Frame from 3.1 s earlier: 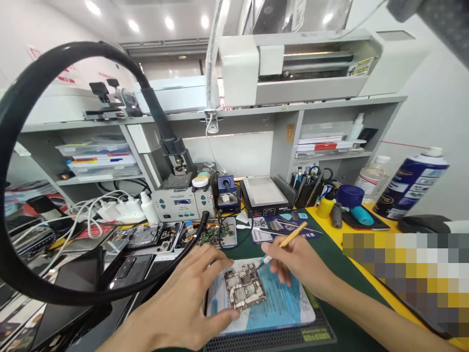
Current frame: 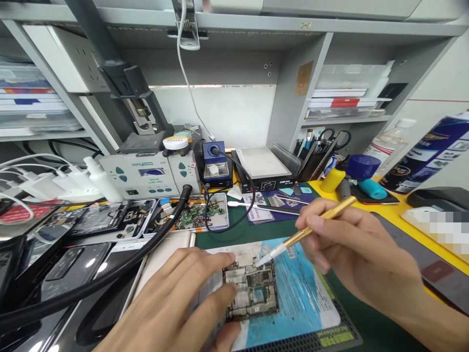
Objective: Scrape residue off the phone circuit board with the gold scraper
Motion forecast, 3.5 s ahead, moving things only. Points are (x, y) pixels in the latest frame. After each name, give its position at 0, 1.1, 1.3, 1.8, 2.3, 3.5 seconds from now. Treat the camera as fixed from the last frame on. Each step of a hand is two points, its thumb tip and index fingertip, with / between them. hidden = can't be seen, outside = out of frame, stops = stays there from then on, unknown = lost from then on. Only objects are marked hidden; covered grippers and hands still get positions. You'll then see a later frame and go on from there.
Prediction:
gold-handled scraper: (306, 232) (289, 232) (287, 232) (290, 236) (304, 255) (316, 278)
phone circuit board: (251, 289) (250, 285) (251, 286) (249, 287) (247, 288) (245, 281)
left hand: (216, 310)/(234, 287) (226, 309)/(236, 286) (229, 310)/(239, 284) (232, 312)/(239, 288) (229, 312)/(237, 284) (229, 310)/(221, 310)
right hand: (304, 214)/(302, 231) (271, 230)/(275, 250) (272, 226)/(280, 251) (268, 242)/(273, 256) (275, 267)/(267, 271) (284, 271)/(268, 271)

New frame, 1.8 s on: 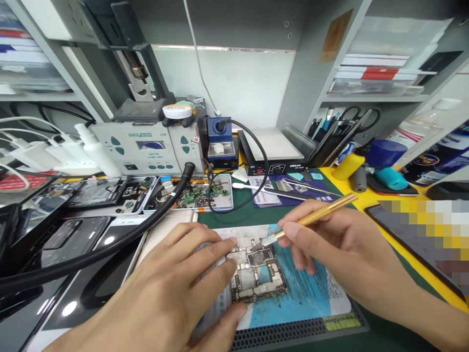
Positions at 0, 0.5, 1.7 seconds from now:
gold-handled scraper: (308, 220) (326, 242) (343, 268)
left hand: (237, 294)/(245, 271) (235, 294)/(244, 267) (235, 293)/(225, 291)
right hand: (281, 225)/(285, 241) (289, 252)/(279, 256) (300, 257)/(281, 256)

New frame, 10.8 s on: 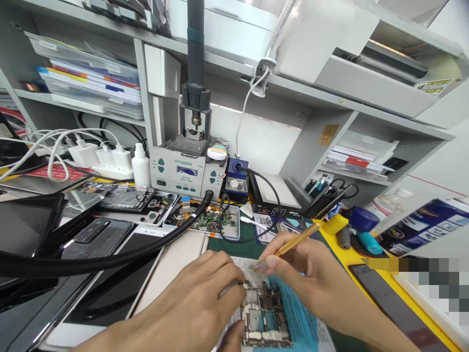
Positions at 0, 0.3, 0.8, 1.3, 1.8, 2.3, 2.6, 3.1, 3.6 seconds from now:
gold-handled scraper: (287, 246) (287, 239) (276, 247) (279, 246) (281, 244) (281, 241) (280, 240) (287, 229) (284, 231)
left hand: (237, 313)/(249, 309) (238, 306)/(251, 290) (238, 283)/(242, 283) (243, 273)/(240, 285) (242, 268)/(238, 285) (237, 246)/(238, 263) (232, 240)/(236, 256) (237, 243)/(234, 258) (233, 249)/(228, 261)
right hand: (265, 253)/(264, 266) (271, 238)/(270, 245) (263, 245)/(262, 254) (263, 244)/(260, 252) (267, 241)/(263, 248) (271, 236)/(267, 246) (271, 237)/(267, 248) (274, 225)/(271, 233) (271, 226)/(269, 235)

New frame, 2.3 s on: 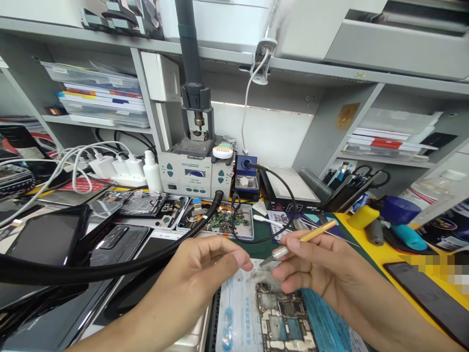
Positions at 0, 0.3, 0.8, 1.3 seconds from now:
gold-handled scraper: (299, 242) (298, 241) (304, 228) (302, 230)
left hand: (249, 250)/(252, 268) (244, 244)/(249, 260) (249, 247)/(247, 262) (246, 253)/(241, 265)
right hand: (287, 238)/(283, 249) (286, 238)/(283, 251) (289, 225)/(287, 233) (286, 226)/(285, 235)

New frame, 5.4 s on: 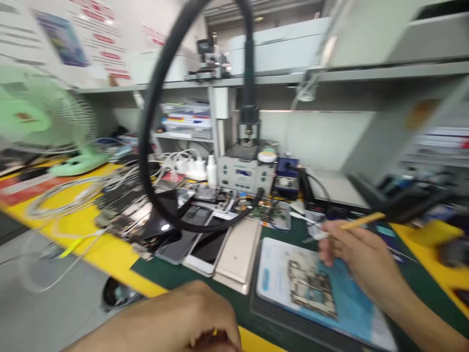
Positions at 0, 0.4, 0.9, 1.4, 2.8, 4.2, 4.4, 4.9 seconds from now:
gold-handled scraper: (344, 228) (345, 226) (380, 222) (396, 248) (393, 242) (395, 241) stops
phone circuit board: (312, 288) (313, 291) (313, 268) (317, 263) (321, 262) stops
right hand: (322, 223)/(320, 231) (322, 221)/(315, 221) (349, 210)/(332, 221) (339, 236)/(332, 233) (340, 232)/(336, 227) (344, 231)/(339, 227) stops

